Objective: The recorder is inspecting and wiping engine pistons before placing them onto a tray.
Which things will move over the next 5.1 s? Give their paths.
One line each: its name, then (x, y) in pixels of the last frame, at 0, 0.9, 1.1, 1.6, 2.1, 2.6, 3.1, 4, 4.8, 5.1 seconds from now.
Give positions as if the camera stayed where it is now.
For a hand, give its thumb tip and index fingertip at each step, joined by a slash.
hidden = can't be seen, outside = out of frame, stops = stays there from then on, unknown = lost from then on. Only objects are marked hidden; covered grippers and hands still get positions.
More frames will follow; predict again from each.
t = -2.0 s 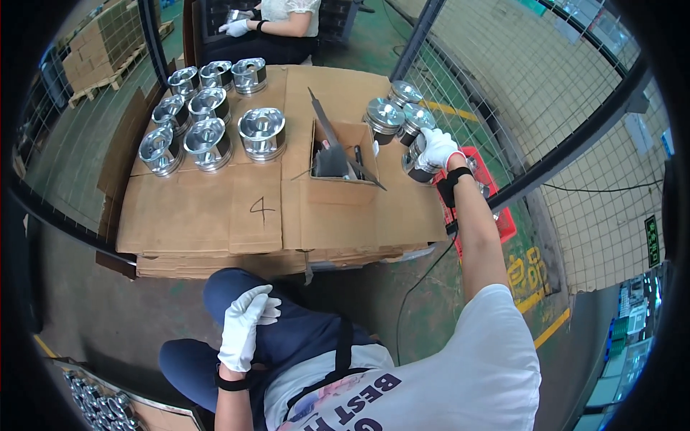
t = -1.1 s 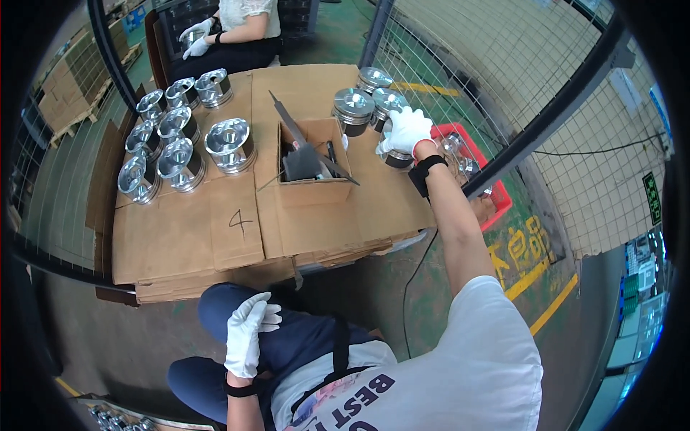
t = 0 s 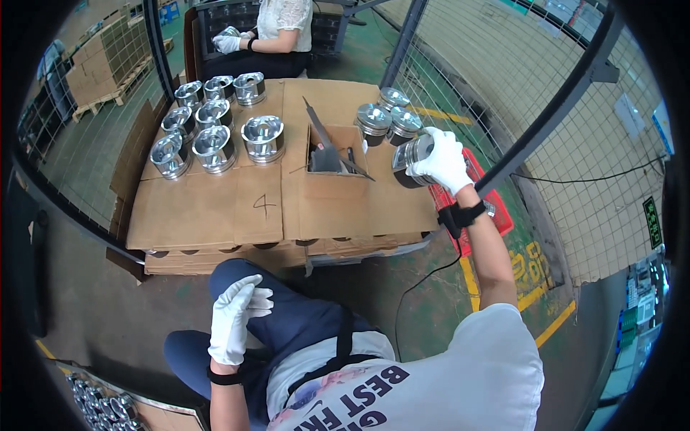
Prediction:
metal piston with dark skirt: (414, 162) (206, 290) (195, 297) (201, 313) (204, 312) (216, 292) (230, 273) (235, 277) (229, 282) (223, 278)
left hand: (250, 286)/(261, 279) (184, 304)/(205, 277) (172, 307)/(198, 279) (178, 313)/(211, 283) (179, 310)/(213, 292) (179, 313)/(199, 295) (194, 310)/(208, 298) (250, 300)/(221, 280) (231, 313)/(223, 306) (195, 312)/(181, 293)
right hand: (414, 172)/(430, 130) (224, 317)/(187, 310) (232, 335)/(198, 316) (185, 284)/(190, 288) (194, 297)/(203, 297) (215, 248)/(208, 261) (240, 227)/(219, 246) (241, 233)/(217, 251) (239, 227)/(212, 247) (233, 229)/(211, 248)

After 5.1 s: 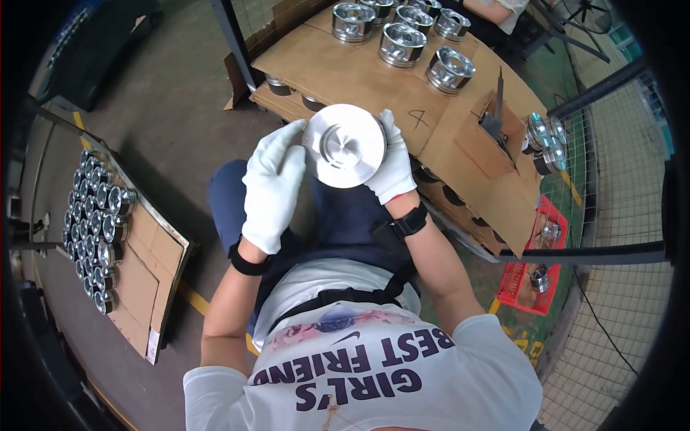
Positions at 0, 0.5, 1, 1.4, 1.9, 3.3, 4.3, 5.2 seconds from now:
metal piston with dark skirt: (346, 145) (314, 151) (311, 153) (306, 157) (299, 167) (310, 173) (295, 174) (295, 169)
left hand: (299, 153)/(300, 127) (273, 160)/(281, 147) (287, 177)/(272, 148) (277, 163)/(283, 153) (260, 144)/(294, 141) (267, 162)/(281, 152) (259, 154)/(303, 152) (257, 155)/(293, 152)
right hand: (391, 113)/(359, 112) (347, 111)/(337, 107) (338, 113)/(331, 109) (329, 126)/(321, 134) (320, 170)/(320, 164) (315, 136)/(310, 152) (317, 160)/(323, 162) (294, 125)/(296, 140)

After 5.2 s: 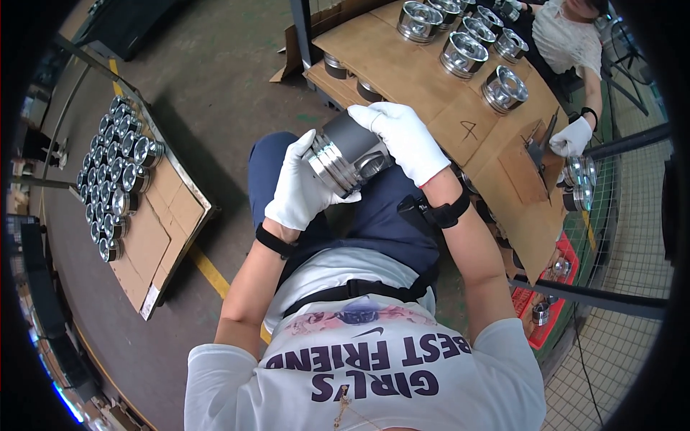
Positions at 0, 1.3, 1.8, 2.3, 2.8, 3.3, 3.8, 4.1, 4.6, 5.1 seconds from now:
metal piston with dark skirt: (347, 153) (348, 155) (360, 156) (376, 156) (391, 173) (399, 187) (400, 187) (399, 188) (410, 194) (406, 194)
dark gray sandpaper sheet: (535, 153) (535, 153) (535, 153) (535, 153) (535, 153) (535, 153) (535, 153) (535, 153) (535, 153) (592, 163)
left hand: (311, 131)/(346, 135) (314, 129)/(359, 138) (327, 127)/(378, 142) (341, 138)/(393, 158) (384, 129)/(386, 140) (400, 160)/(389, 169) (392, 158)/(388, 168) (392, 154)/(384, 170) (408, 165)/(380, 177) (401, 166)/(375, 176)
right hand: (357, 109)/(353, 125) (355, 176)/(364, 132) (382, 136)/(382, 136) (392, 124)/(389, 134) (404, 108)/(382, 124) (395, 113)/(373, 144) (399, 127)/(377, 130) (488, 146)/(480, 138) (565, 163)/(559, 162) (554, 175)/(553, 174)

